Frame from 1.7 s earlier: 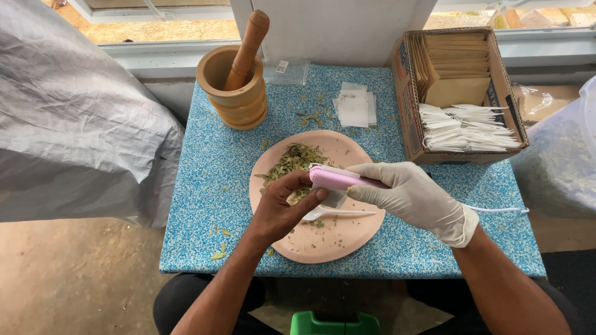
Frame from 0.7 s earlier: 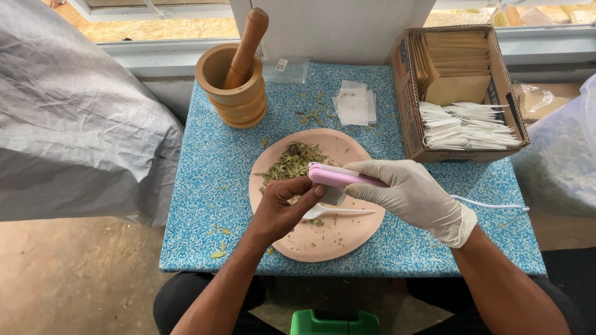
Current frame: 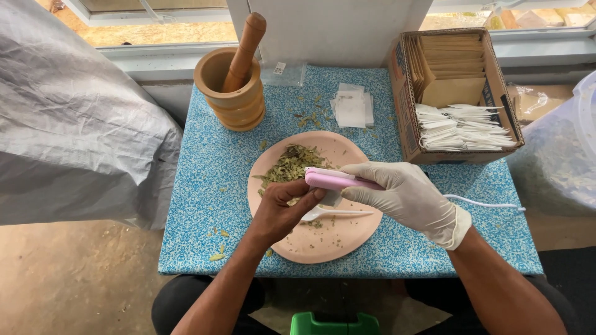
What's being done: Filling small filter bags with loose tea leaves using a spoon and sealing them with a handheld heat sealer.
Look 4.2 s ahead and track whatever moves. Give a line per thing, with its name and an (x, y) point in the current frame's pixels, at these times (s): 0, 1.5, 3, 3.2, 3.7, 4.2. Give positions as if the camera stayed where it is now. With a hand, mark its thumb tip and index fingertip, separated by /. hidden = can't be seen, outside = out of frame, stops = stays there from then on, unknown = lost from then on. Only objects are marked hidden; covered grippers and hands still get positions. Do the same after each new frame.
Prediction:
pink handheld heat sealer: (355, 182) (367, 182) (484, 205) stops
white filter bag: (327, 194) (328, 189) (311, 172) (332, 192) (330, 201) (325, 201)
left hand: (324, 193)/(330, 185) (322, 191)/(326, 184) (307, 181)/(312, 172) (324, 200)/(330, 192) (328, 209)/(329, 209) (326, 202)/(336, 192)
right hand: (345, 193)/(339, 173) (349, 195)/(349, 164) (476, 212)/(492, 191) (461, 196)/(474, 174) (328, 208)/(309, 185) (339, 201)/(320, 165)

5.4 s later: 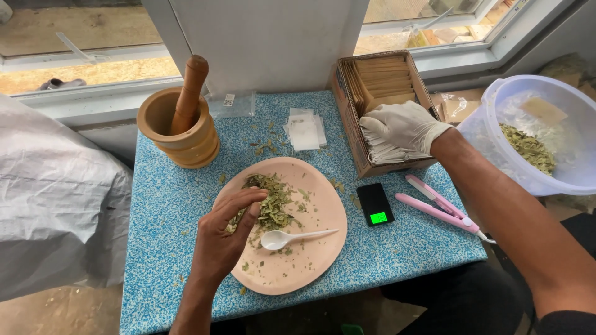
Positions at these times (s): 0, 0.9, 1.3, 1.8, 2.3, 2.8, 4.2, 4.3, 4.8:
white filter bag: (304, 134) (304, 134) (304, 134) (302, 132) (289, 147) (278, 213) (283, 212) (280, 223) (284, 226)
left hand: (259, 209)/(266, 195) (249, 202)/(261, 189) (236, 197)/(252, 186) (226, 196)/(238, 184) (245, 204)/(239, 176) (281, 222)/(279, 218) (292, 222)/(282, 195) (293, 225)/(285, 212) (281, 221)/(291, 210)
right hand: (363, 119)/(377, 132) (362, 115)/(365, 120) (334, 116)/(334, 110) (315, 142)/(317, 139) (300, 140)/(295, 143) (300, 191)/(289, 189) (307, 210)/(304, 210) (308, 217)/(304, 218) (313, 199)/(304, 199)

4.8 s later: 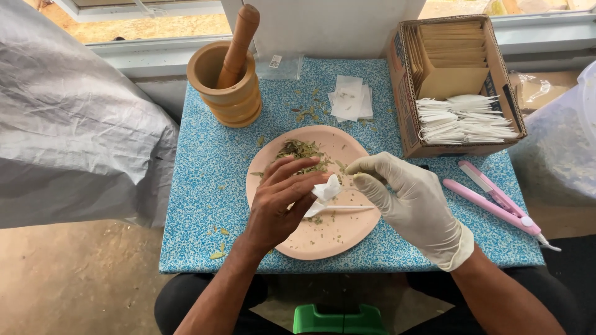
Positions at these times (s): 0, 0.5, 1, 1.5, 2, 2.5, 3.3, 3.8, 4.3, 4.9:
white filter bag: (322, 194) (331, 195) (327, 201) (320, 209) (327, 198) (324, 192) stops
left hand: (319, 189)/(330, 179) (325, 194)/(335, 182) (318, 192)/(334, 189) (326, 192)/(341, 208) (308, 182)/(339, 178) (325, 193)/(333, 181) (327, 195)/(332, 169) (326, 196)/(334, 176) (326, 192)/(332, 186) (311, 181)/(321, 190)
right hand: (357, 169)/(346, 168) (353, 186)/(346, 180) (347, 198)/(334, 178) (342, 204)/(330, 191) (351, 191)/(351, 194) (344, 194)/(338, 190) (345, 190)/(343, 184) (344, 191)/(346, 190) (341, 197)/(342, 191) (341, 200)/(327, 182)

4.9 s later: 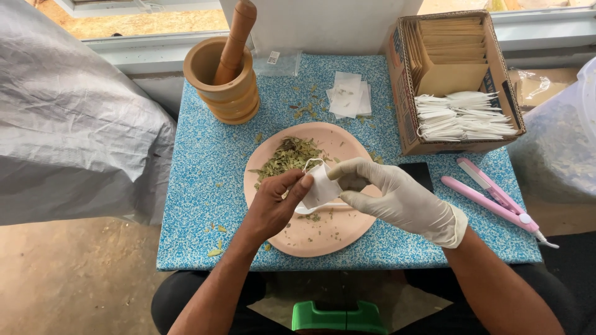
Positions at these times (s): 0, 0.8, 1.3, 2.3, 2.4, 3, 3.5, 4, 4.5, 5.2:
white filter bag: (319, 187) (310, 196) (311, 200) (244, 175) (234, 173) (241, 184) (232, 176) (204, 169) (213, 170) (227, 174)
white plastic spoon: (331, 206) (331, 206) (331, 206) (331, 206) (309, 210) (321, 173) (278, 231) (277, 133) (250, 155) (310, 170)
left hand: (308, 178)/(318, 187) (329, 210)/(320, 176) (328, 209)/(322, 166) (263, 180)/(255, 146) (252, 178)/(246, 154) (256, 189)/(257, 167) (250, 178)/(247, 164) (224, 170)/(210, 135) (234, 169)/(218, 132) (246, 175)/(234, 136)
right hand: (338, 196)/(324, 178) (330, 197)/(322, 196) (333, 192)/(308, 191) (335, 184)/(335, 181) (331, 206)/(330, 191) (357, 171)/(356, 173) (312, 223)/(308, 222) (316, 125)/(307, 119) (289, 143)/(279, 143) (348, 161)/(343, 159)

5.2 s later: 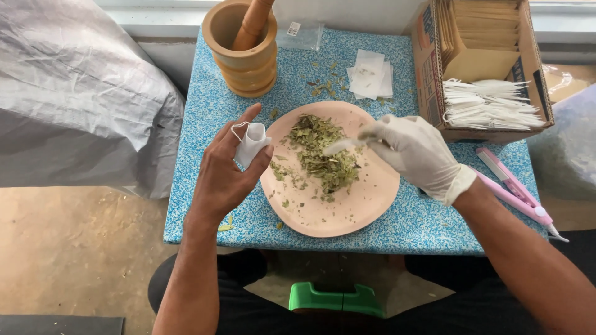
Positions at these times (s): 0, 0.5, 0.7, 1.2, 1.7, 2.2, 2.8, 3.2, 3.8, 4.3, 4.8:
white filter bag: (251, 145) (262, 151) (264, 154) (274, 166) (280, 177) (303, 197) (290, 173) (292, 171) (291, 167) (307, 172) (314, 179)
white plastic spoon: (352, 143) (357, 166) (374, 158) (381, 182) (354, 171) (357, 167) (373, 167) (392, 142) (357, 161) (363, 159) (354, 159)
left hand: (272, 148)/(261, 106) (280, 156)/(275, 118) (281, 160)/(277, 122) (288, 174)/(288, 149) (296, 189)/(296, 166) (309, 199)/(325, 155) (289, 174)/(298, 153) (282, 168)/(294, 149) (278, 166)/(293, 154) (293, 167)/(314, 151) (305, 176)/(321, 155)
right hand: (370, 143)/(364, 141) (369, 163)/(363, 159) (395, 157)/(391, 153) (390, 170)/(389, 177) (371, 170)/(360, 165) (373, 163)/(362, 156) (391, 164)/(382, 159) (401, 140)/(399, 137) (370, 155)/(361, 156) (382, 154)/(369, 153) (369, 152)/(364, 155)

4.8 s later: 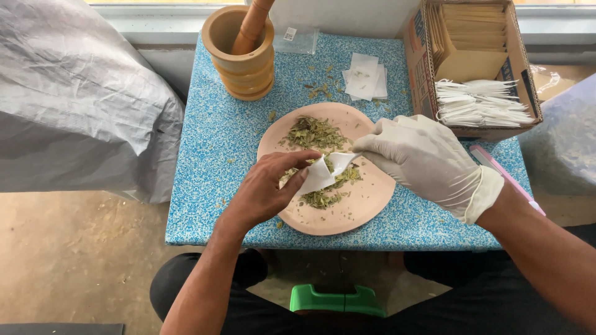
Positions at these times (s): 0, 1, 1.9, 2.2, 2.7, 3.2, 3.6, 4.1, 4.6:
white filter bag: (314, 177) (284, 153) (297, 168) (307, 173) (312, 173) (300, 158) (276, 145) (288, 161) (310, 174)
white plastic spoon: (352, 156) (373, 134) (364, 150) (365, 157) (338, 158) (367, 139) (388, 164) (352, 171) (379, 152)
left hand: (305, 174)/(320, 153) (290, 164)/(293, 132) (304, 180)/(310, 142) (312, 187)/(321, 151) (319, 188)/(320, 150) (304, 175)/(310, 142) (292, 158)/(291, 128) (300, 178)/(305, 143) (319, 187)/(326, 157)
right hand: (367, 149)/(362, 152) (385, 133)/(384, 129) (377, 148)/(368, 146) (376, 156)/(366, 151) (371, 138)/(364, 156) (408, 126)/(383, 133) (399, 159)/(401, 160) (364, 168)/(355, 166) (393, 154)/(379, 146)

